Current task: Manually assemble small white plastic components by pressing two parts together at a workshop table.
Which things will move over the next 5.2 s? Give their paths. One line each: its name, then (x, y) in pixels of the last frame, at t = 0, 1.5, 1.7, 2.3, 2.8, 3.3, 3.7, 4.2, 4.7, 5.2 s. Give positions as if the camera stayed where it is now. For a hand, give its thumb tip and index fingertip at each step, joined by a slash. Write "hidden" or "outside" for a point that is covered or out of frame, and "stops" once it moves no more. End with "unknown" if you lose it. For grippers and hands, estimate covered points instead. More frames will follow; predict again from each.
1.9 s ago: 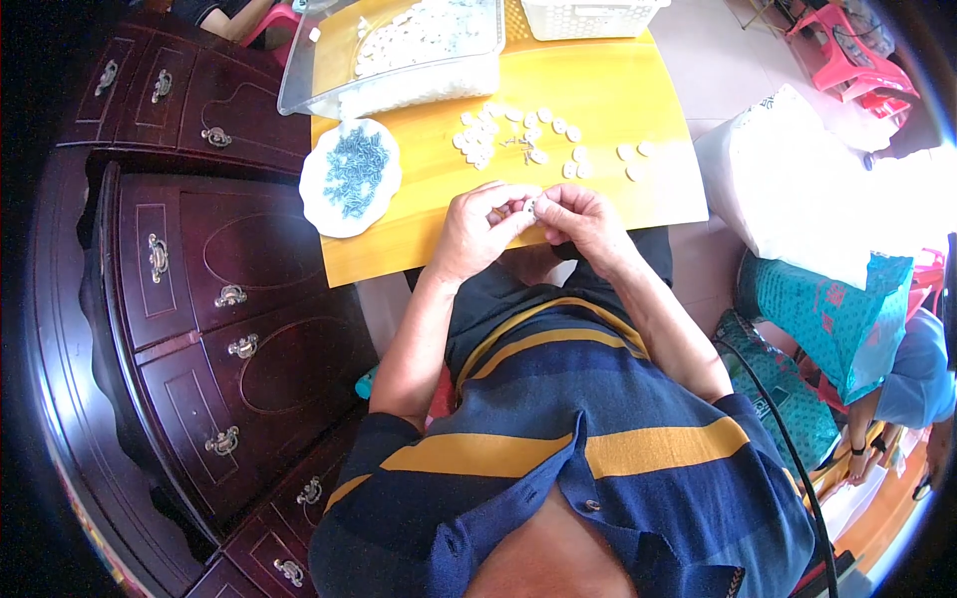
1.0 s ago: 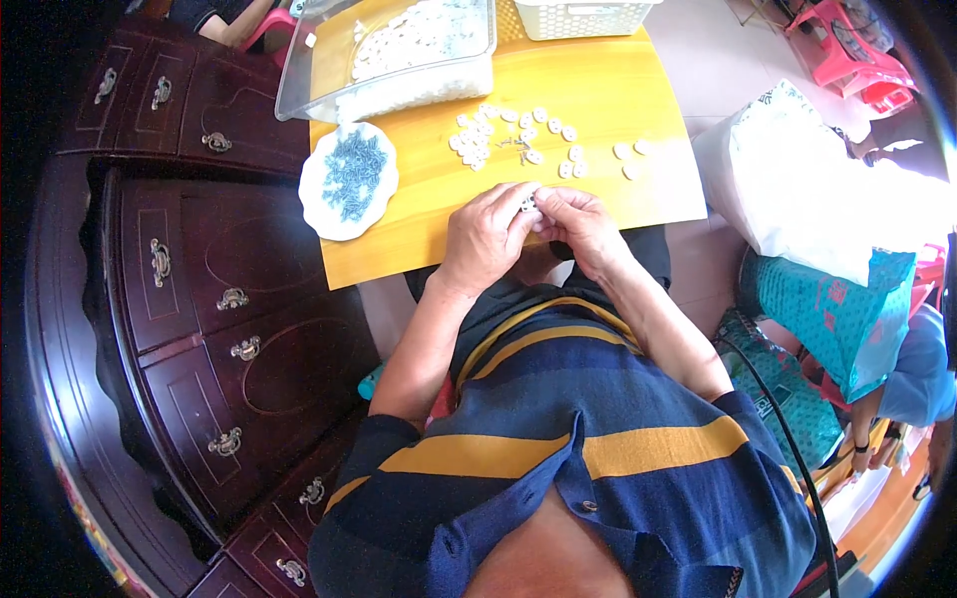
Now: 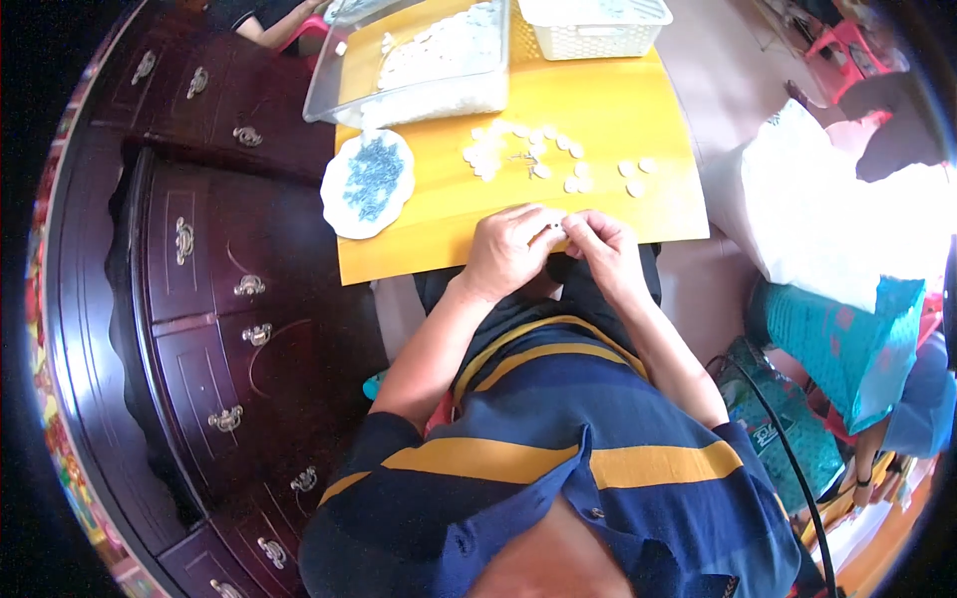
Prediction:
white round plastic assembly: (556, 226) (645, 169) stops
white plastic disc base: hidden hidden hidden hidden hidden hidden hidden (493, 198) (496, 208) (512, 216)
left hand: (560, 228)/(559, 217) (532, 203)/(535, 173) (531, 203)/(532, 175) (522, 193)/(524, 171) (522, 185)/(524, 176) (514, 182)/(511, 178) (476, 206)/(474, 205) (467, 214)/(464, 215) (462, 211)/(459, 212) (473, 216)/(473, 217)
right hand: (569, 220)/(560, 233) (639, 180)/(647, 181) (630, 185)/(638, 185) (593, 202)/(601, 201) (583, 202)/(591, 203) (576, 206)/(583, 205) (532, 194)/(532, 185) (500, 218)/(494, 203) (498, 214)/(501, 203) (503, 219)/(511, 216)

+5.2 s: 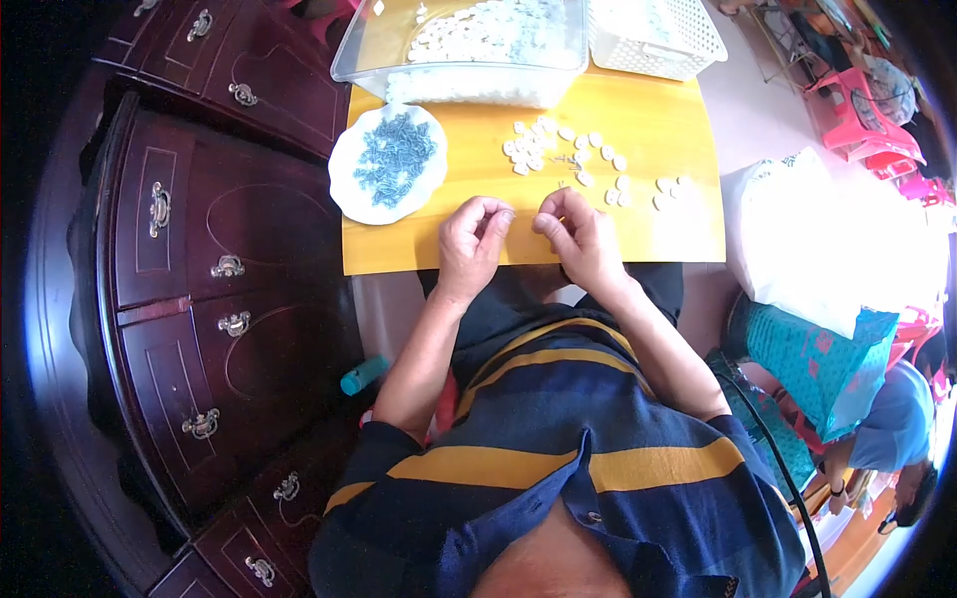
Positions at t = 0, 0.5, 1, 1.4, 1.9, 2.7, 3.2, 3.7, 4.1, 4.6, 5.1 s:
white plastic disc base: (546, 219) (567, 232) (576, 227) (580, 225) (584, 225) (616, 223) (650, 218) (631, 221) (616, 222) stops
white plastic disc cap: (612, 196) (612, 196) (612, 196) (612, 196) (612, 196) (612, 196) (605, 196) (599, 204) (605, 211) stops
tiny metal spring: (511, 214) (559, 229) (576, 224) (578, 223) (583, 224) (615, 223) (650, 218) (629, 220) (615, 222) stops
left hand: (506, 213)/(504, 215) (552, 224)/(550, 224) (569, 219)/(567, 221) (573, 220)/(568, 221) (575, 217)/(573, 217) (594, 208)/(594, 202) (605, 201)/(602, 189) (598, 210)/(599, 199) (603, 218)/(608, 200) stops
right hand: (538, 221)/(547, 218) (577, 233)/(577, 230) (588, 225)/(582, 225) (586, 226)/(582, 227) (589, 227)/(587, 226) (621, 224)/(621, 223) (654, 220)/(649, 211) (632, 221)/(628, 216) (618, 223)/(614, 218) stops

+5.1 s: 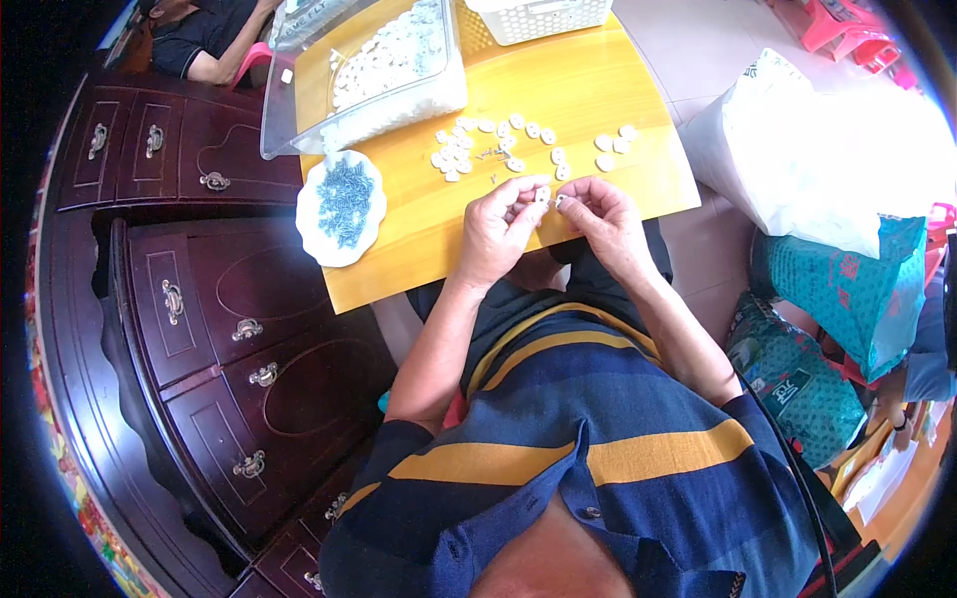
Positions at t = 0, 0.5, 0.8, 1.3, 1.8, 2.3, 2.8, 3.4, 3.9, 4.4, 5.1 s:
white plastic disc base: (561, 200) (566, 198) (567, 197) (561, 200) (560, 202) (556, 203) (553, 203) (552, 205) (548, 206) (546, 217) (617, 170)
white plastic disc cap: (543, 194) (536, 192) (525, 196) (531, 196) (539, 197) (549, 200) (550, 203) (550, 203) (546, 204) (545, 216) (617, 169)
left hand: (543, 203)/(544, 179) (535, 198)/(541, 180) (532, 199)/(534, 187) (534, 200)/(539, 186) (539, 204)/(538, 187) (543, 208)/(546, 185) (557, 216)/(558, 190) (554, 215)/(552, 185) (549, 209)/(550, 188) (552, 218)/(553, 198) (496, 181)/(495, 176)
right hand: (562, 201)/(559, 200) (567, 201)/(562, 198) (569, 199)/(564, 196) (563, 202)/(560, 199) (561, 202)/(560, 200) (559, 205)/(558, 200) (562, 200)/(554, 203) (565, 193)/(553, 201) (561, 196)/(548, 201) (559, 209)/(552, 219) (619, 164)/(638, 171)

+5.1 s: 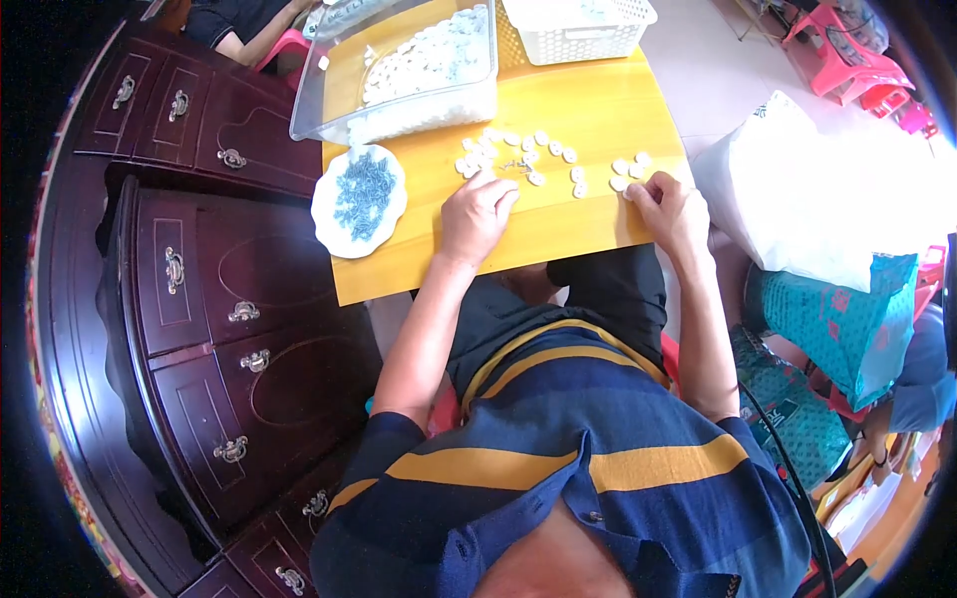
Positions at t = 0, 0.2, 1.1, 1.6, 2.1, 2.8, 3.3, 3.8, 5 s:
white plastic disc base: hidden hidden hidden hidden (503, 128) (534, 147) (531, 205) stops
tiny metal spring: hidden hidden hidden hidden hidden hidden (507, 213) (526, 207) (531, 208)
left hand: (515, 192)/(514, 188) (515, 192)/(509, 194) (514, 216)/(510, 212) (505, 219)/(500, 210) (503, 216)/(499, 215) (478, 221)/(477, 221) (499, 214)/(502, 211) (516, 212)/(520, 207) (526, 211)/(520, 204)
right hand: (631, 188)/(648, 197) (619, 188)/(637, 198) (587, 196)/(595, 192) (546, 151)/(552, 148) (503, 132)/(509, 127) (534, 147)/(540, 143) (534, 206)/(531, 200) (543, 200)/(538, 203) (541, 208)/(539, 211)

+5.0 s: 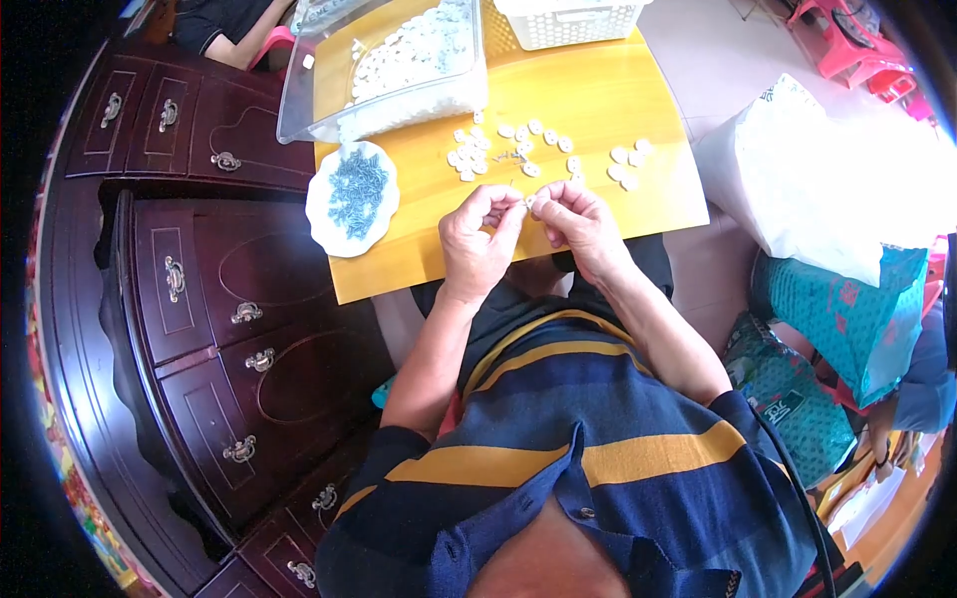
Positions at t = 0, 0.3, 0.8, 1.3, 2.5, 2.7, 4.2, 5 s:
white plastic disc base: (531, 202) (531, 203) (534, 201) (537, 201) (563, 196) (567, 194) (557, 204) (546, 201)
white plastic disc cap: hidden hidden hidden hidden (468, 175) (465, 178) (481, 189) (516, 216)
tiny metal spring: (526, 202) (527, 203) (528, 204) (532, 204) (563, 196) (566, 194) (556, 204) hidden
left hand: (521, 205)/(514, 198) (522, 206)/(515, 198) (523, 207)/(516, 198) (526, 208)/(518, 196) (478, 203)/(473, 188) (459, 191)/(459, 180) (477, 192)/(473, 193) (515, 216)/(514, 206)
right hand: (536, 202)/(535, 204) (537, 202)/(537, 204) (541, 201)/(539, 203) (544, 203)/(542, 204) (568, 195)/(566, 202) (573, 193)/(573, 199) (562, 203)/(558, 200) (551, 202)/(544, 196)

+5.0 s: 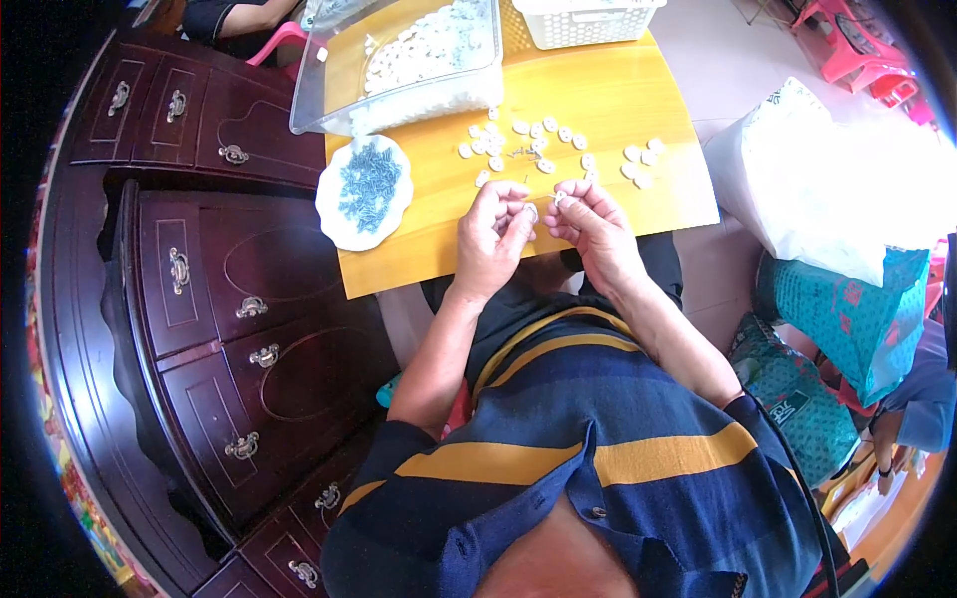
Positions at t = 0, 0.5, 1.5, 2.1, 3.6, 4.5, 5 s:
white plastic disc base: (561, 197) (563, 197) (545, 210) stops
right hand: (566, 197)/(558, 191) (568, 196)/(561, 189) (545, 215)/(544, 205) (544, 220)/(540, 212) (554, 212)/(550, 207) stops

